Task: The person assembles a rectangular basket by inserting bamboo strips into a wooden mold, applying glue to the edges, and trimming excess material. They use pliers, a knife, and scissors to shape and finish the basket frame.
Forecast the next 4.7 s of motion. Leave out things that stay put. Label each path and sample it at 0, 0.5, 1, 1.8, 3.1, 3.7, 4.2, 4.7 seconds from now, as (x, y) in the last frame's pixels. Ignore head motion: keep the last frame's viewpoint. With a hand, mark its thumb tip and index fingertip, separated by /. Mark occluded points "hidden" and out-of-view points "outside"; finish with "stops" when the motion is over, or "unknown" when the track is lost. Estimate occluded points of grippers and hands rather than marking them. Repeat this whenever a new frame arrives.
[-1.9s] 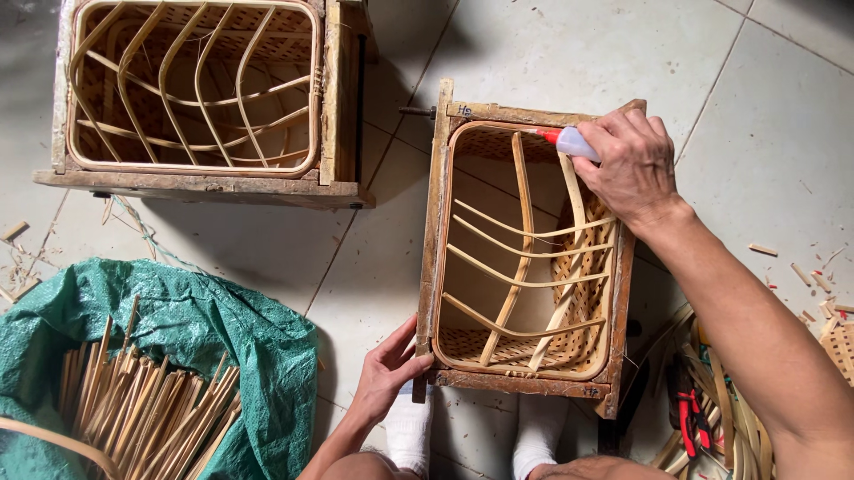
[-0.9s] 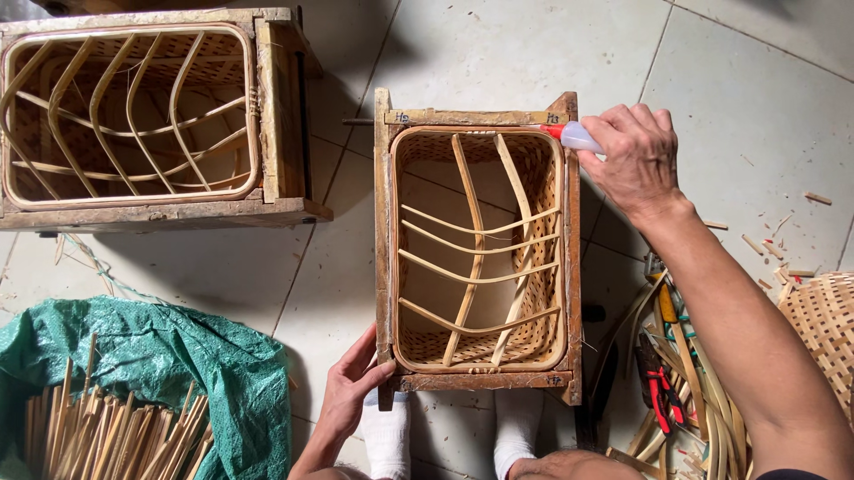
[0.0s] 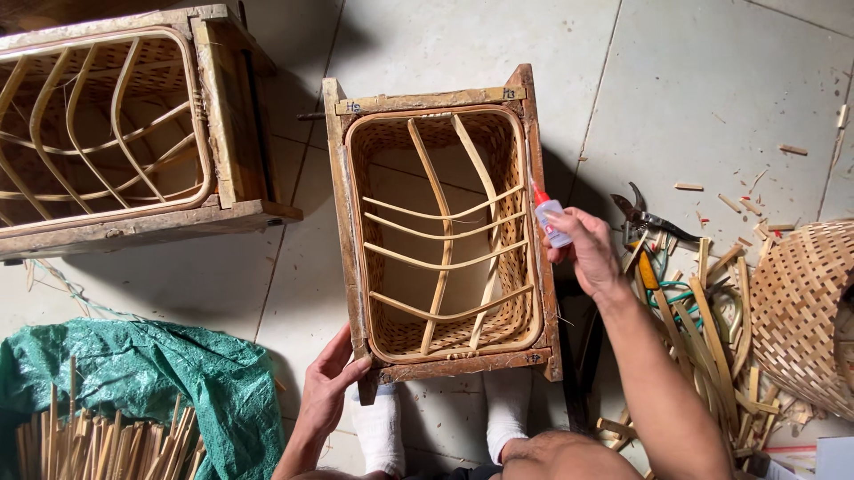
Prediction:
small glue bottle with red nozzle: (550, 219) (544, 215) (551, 270) (560, 330) (544, 378) (526, 378) (500, 380) (472, 383)
right hand: (556, 216)/(548, 219) (553, 211)/(543, 222) (557, 273)/(550, 278) (567, 330)/(556, 334) (551, 391)/(549, 361) (535, 393)/(531, 363) (512, 392)/(503, 366) (483, 390)/(474, 367)

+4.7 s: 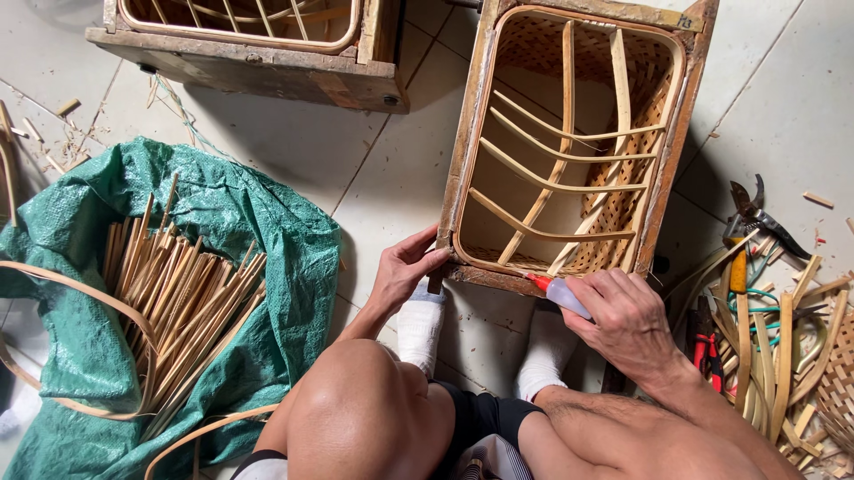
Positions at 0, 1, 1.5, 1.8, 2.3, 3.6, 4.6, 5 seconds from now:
small glue bottle with red nozzle: (560, 293) (688, 222) (655, 234) (650, 235) (665, 190) (637, 40) (676, 53) (671, 45)
left hand: (441, 251)/(441, 222) (428, 205)/(430, 189) (431, 188)/(431, 169) (429, 188)/(428, 170) (428, 188)/(427, 169) (435, 142)/(442, 130) stops
right hand: (568, 304)/(569, 277) (692, 228)/(675, 226) (669, 232)/(647, 243) (665, 236)/(642, 247) (679, 185)/(654, 200) (640, 61)/(652, 25) (677, 68)/(693, 43) (669, 66)/(685, 32)

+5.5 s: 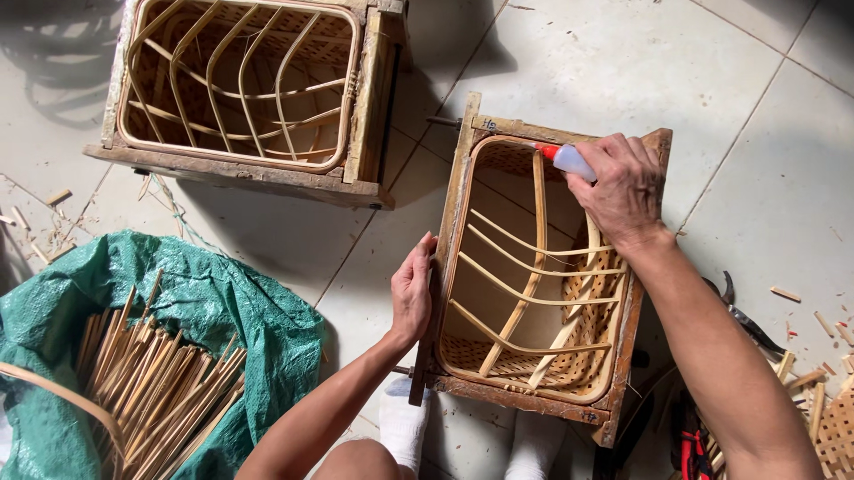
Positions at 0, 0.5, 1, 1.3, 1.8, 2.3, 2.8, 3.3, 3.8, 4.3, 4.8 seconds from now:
wooden mold holding a woven basket: (539, 269) (565, 277) (565, 277) (565, 277) (576, 273) (729, 248) (610, 234) (521, 240) (572, 267) (570, 256) (560, 263)
small glue bottle with red nozzle: (570, 160) (642, 259) (711, 249) (722, 256) (733, 257) stops
knife with dark blade and wooden handle: hidden hidden (630, 435) (630, 435) (630, 435) (630, 435) (630, 435) (630, 435) (630, 435) outside outside
left hand: (420, 251)/(430, 235) (414, 290)/(431, 282) (422, 197)/(429, 200) (452, 143)/(467, 155) (468, 122)/(490, 141) (484, 70)/(536, 61) (456, 340)/(449, 323) (433, 379)/(425, 345) (532, 386)/(535, 338) (548, 392)/(552, 357) (563, 395)/(592, 369)
right hand: (573, 173)/(580, 151) (635, 278)/(652, 249) (692, 245)/(711, 243) (707, 249)/(731, 253) (659, 197)/(649, 192) outside/(789, 130) (618, 389)/(615, 382) (579, 423)/(582, 429) (620, 443)/(637, 446) (694, 477)/(701, 453) (664, 453)/(645, 413)

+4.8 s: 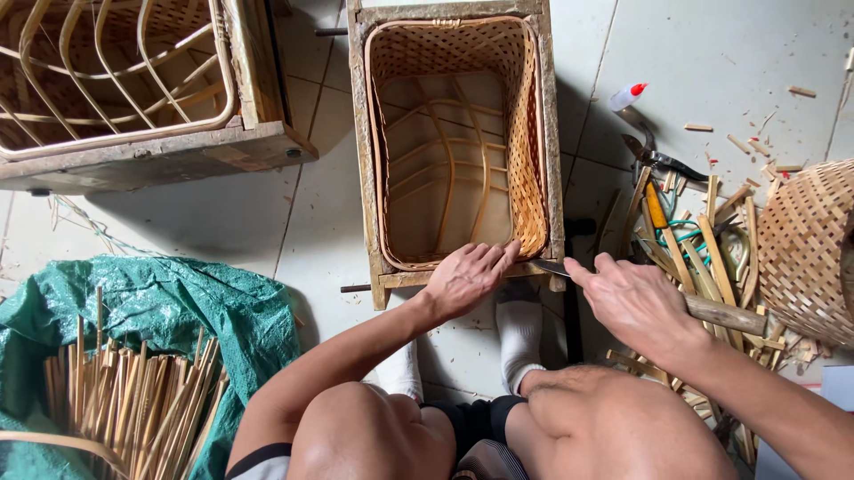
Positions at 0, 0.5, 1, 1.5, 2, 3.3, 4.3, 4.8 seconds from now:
knife with dark blade and wooden handle: (640, 295) (636, 302) (593, 294) (481, 328) (477, 324) outside outside outside
left hand: (502, 274)/(517, 236) (496, 274)/(512, 245) (414, 255)/(401, 216) (364, 251)/(367, 230) (396, 242)/(349, 208) (390, 177)/(340, 149) (371, 153)/(334, 118) (431, 68)/outside
right hand: (601, 288)/(575, 259) (599, 294)/(573, 264) (562, 309)/(541, 256) (432, 320)/(421, 286) (423, 318)/(412, 281) outside outside (520, 3)/outside

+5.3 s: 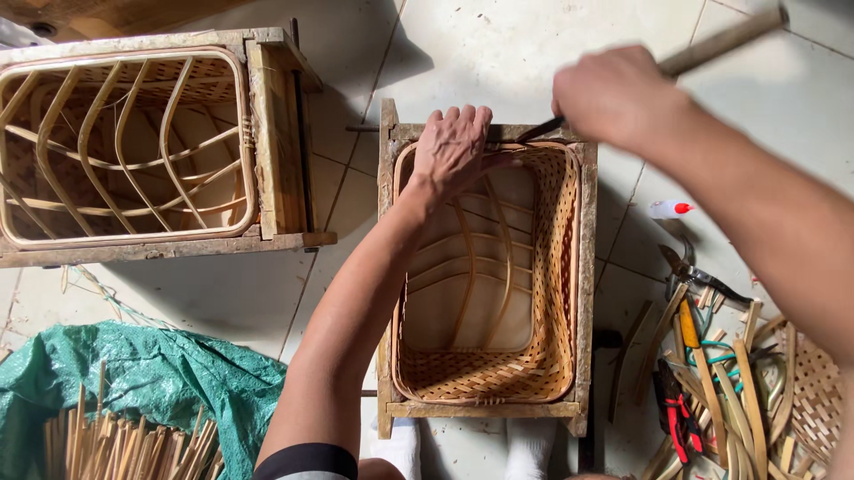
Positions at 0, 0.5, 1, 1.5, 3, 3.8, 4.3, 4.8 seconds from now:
wooden mold holding a woven basket: (487, 269) (486, 272) (481, 276) (478, 290) (478, 262) (466, 278) (470, 277) (466, 271)
knife with dark blade and wooden handle: (640, 76) (641, 65) (684, 270) (612, 229) (611, 453) outside outside (640, 419)
left hand: (513, 162)/(474, 121) (510, 160)/(481, 126) (508, 157)/(477, 133) (506, 169)/(462, 140) (507, 401)/(496, 332) (491, 413)/(506, 384) (489, 415)/(505, 388) (403, 276)/(338, 241)
right hand: (582, 109)/(567, 113) (596, 108)/(600, 93) (640, 250)/(660, 202) (578, 188)/(576, 162) (605, 445)/(595, 418) (579, 444)/(571, 435) (630, 447)/(627, 419) (616, 413)/(635, 386)

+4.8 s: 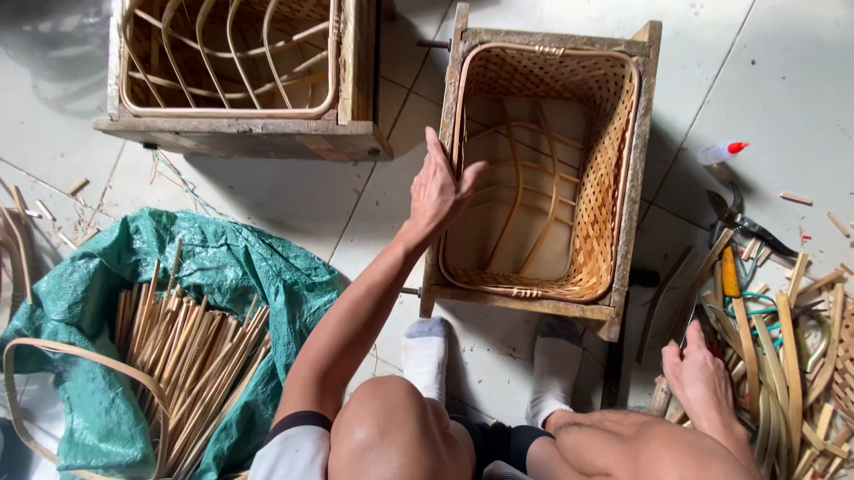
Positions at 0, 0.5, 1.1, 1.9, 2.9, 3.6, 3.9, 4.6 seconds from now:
wooden mold holding a woven basket: (536, 173) (532, 163) (582, 128) (572, 145) (585, 176) (515, 128) (522, 125) (516, 136)
wooden mold holding a woven basket: (240, 51) (240, 51) (240, 51) (240, 51) outside outside outside hidden
left hand: (481, 160)/(424, 125) (455, 154)/(441, 128) (661, 209)/(638, 149) (422, 183)/(384, 158) (264, 52)/(214, 72) (491, 198)/(471, 139) (539, 229)/(531, 207) (542, 245)/(545, 215)
right hand: (672, 341)/(694, 320) (676, 349)/(712, 320) (601, 269)/(591, 248) (771, 157)/(777, 139) (732, 134)/(736, 132) (654, 200)/(659, 185) (650, 211)/(659, 191) (699, 357)/(725, 349)

